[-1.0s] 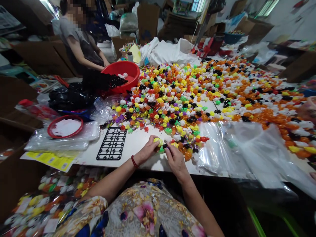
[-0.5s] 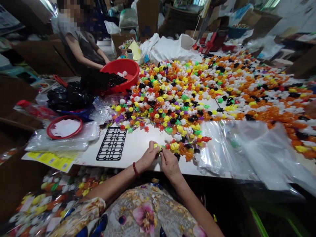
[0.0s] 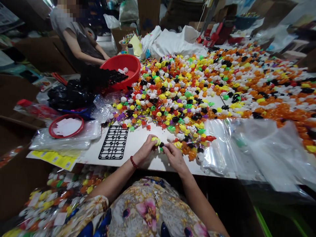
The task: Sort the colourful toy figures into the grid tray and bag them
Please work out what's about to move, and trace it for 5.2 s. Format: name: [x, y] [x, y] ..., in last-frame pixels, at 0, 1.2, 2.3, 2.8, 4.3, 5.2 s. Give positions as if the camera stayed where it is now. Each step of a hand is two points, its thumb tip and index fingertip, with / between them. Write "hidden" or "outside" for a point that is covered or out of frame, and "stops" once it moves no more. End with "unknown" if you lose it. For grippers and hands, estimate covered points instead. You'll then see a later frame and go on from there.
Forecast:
black plastic bag: [70, 95] [70, 95] [60, 92] [72, 92] [72, 92] [64, 94]
yellow toy figure with black stick: [157, 142] [153, 132] stops
left hand: [158, 140]/[157, 141] [106, 112]/[108, 112] [57, 103]/[60, 107] [80, 102]/[75, 97] [67, 98]/[65, 95] [59, 101]/[60, 104]
right hand: [162, 147]/[162, 149] [161, 139]/[162, 134] [118, 129]/[113, 129] [101, 128]/[98, 129] [98, 125]/[88, 122] [105, 130]/[93, 123]

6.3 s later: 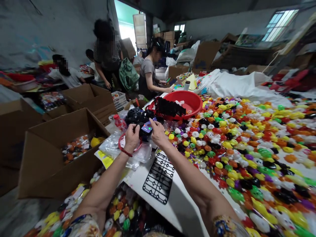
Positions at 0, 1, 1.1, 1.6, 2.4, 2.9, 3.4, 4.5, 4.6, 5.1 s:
red toy stick piece: hidden hidden hidden hidden [204, 230] [220, 201] [224, 223] [216, 216] [221, 213] [219, 210]
white toy figure: hidden hidden hidden hidden [201, 144] [207, 186] [217, 214] [208, 209] [212, 204] hidden
left hand: [138, 125]/[137, 128] [156, 150]/[154, 149] [165, 160]/[163, 160] [182, 184]/[180, 186] [201, 147]/[202, 144] [212, 183]/[202, 180] [225, 211]/[210, 211] [210, 197]/[205, 207] [205, 192]/[204, 201] [206, 186]/[205, 186]
right hand: [152, 133]/[148, 120] [187, 192]/[180, 182] [199, 192]/[191, 183] [202, 178]/[197, 173] [200, 233]/[199, 227] [222, 208]/[214, 193] [227, 229]/[216, 214] [220, 222]/[216, 219] [229, 221]/[224, 213] [215, 203]/[207, 184]

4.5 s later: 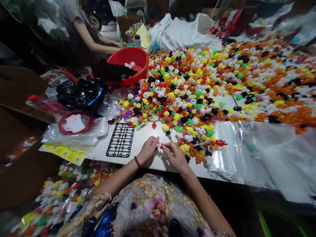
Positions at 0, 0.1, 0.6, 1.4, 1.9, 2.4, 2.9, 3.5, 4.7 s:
red toy stick piece: [162, 146] [166, 143] [165, 142] [162, 140] [167, 138] [168, 145] [179, 139] hidden hidden
yellow toy figure: hidden hidden hidden [146, 104] [157, 137] [162, 144] [172, 138] hidden hidden
left hand: [158, 137]/[157, 145] [156, 135]/[157, 142] [158, 131]/[158, 132] [150, 105]/[148, 102] [160, 132]/[157, 134] [168, 137]/[162, 141] [166, 132]/[164, 138] [150, 120]/[153, 119] [156, 111]/[153, 111]
right hand: [164, 148]/[163, 148] [170, 145]/[168, 142] [165, 139]/[158, 129] [163, 143]/[160, 136] [169, 140]/[165, 136] [169, 146]/[168, 146] [181, 141]/[179, 140] [160, 125]/[156, 123] [165, 144]/[164, 138]

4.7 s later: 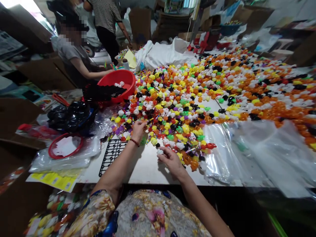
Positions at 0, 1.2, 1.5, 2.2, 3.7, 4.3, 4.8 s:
white toy figure with stick: [160, 152] [160, 156] [159, 156] [154, 159] [158, 157] [161, 158] [161, 159]
left hand: [146, 123]/[143, 124] [142, 124]/[142, 126] [140, 110]/[139, 109] [142, 117]/[140, 114] [153, 147]/[153, 155] [159, 156]/[159, 156] [157, 159]/[160, 159]
right hand: [157, 155]/[156, 149] [157, 160]/[156, 152] [158, 162]/[156, 151] [154, 162]/[152, 155] [162, 161]/[159, 154] [164, 162]/[161, 156] [164, 162]/[160, 157]

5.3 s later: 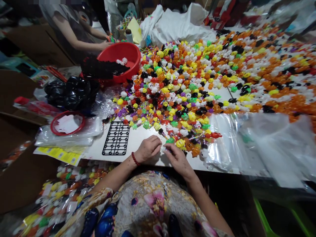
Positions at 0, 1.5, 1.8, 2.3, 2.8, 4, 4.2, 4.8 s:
white toy figure with stick: [163, 149] hidden [172, 131] hidden hidden hidden hidden hidden
yellow toy stick piece: hidden hidden hidden hidden [172, 123] [163, 133] [164, 136] [164, 143]
white toy figure: hidden hidden hidden hidden hidden [154, 125] [158, 130] [160, 139]
left hand: [160, 144]/[161, 147] [161, 139]/[157, 149] [156, 130]/[156, 135] [151, 124]/[151, 124] [161, 112]/[163, 113] [154, 118]/[154, 121] [159, 126]/[158, 126] [162, 134]/[158, 137]
right hand: [164, 150]/[162, 147] [159, 153]/[156, 155] [177, 136]/[175, 133] [160, 135]/[158, 126] [170, 126]/[170, 118] [165, 137]/[162, 130] [166, 139]/[162, 132] [165, 143]/[162, 141]

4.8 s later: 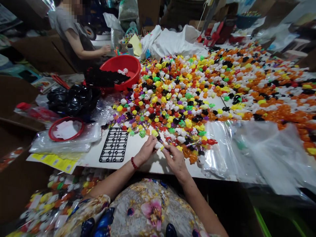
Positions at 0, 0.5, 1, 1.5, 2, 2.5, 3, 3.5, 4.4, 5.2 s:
white toy figure: [158, 145] [176, 130] hidden hidden hidden hidden hidden hidden hidden hidden
white ghost toy figure: hidden hidden [145, 110] [136, 137] [142, 144] [146, 149] hidden hidden hidden hidden
green toy figure: hidden hidden hidden hidden [138, 134] [138, 134] [138, 137] [138, 141] [140, 146] hidden
left hand: [160, 140]/[156, 143] [152, 124]/[153, 124] [146, 112]/[146, 110] [136, 134]/[135, 134] [143, 138]/[143, 141] [145, 139]/[145, 147] [143, 133]/[142, 131] [139, 137]/[139, 137] [142, 137]/[141, 143] [136, 136]/[137, 132]
right hand: [163, 149]/[160, 147] [179, 138]/[178, 131] [161, 145]/[158, 142] [147, 131]/[145, 129] [150, 137]/[151, 137] [148, 147]/[150, 147] [176, 128]/[184, 120] [148, 125]/[147, 121] [148, 145]/[146, 143] [173, 127]/[173, 121]

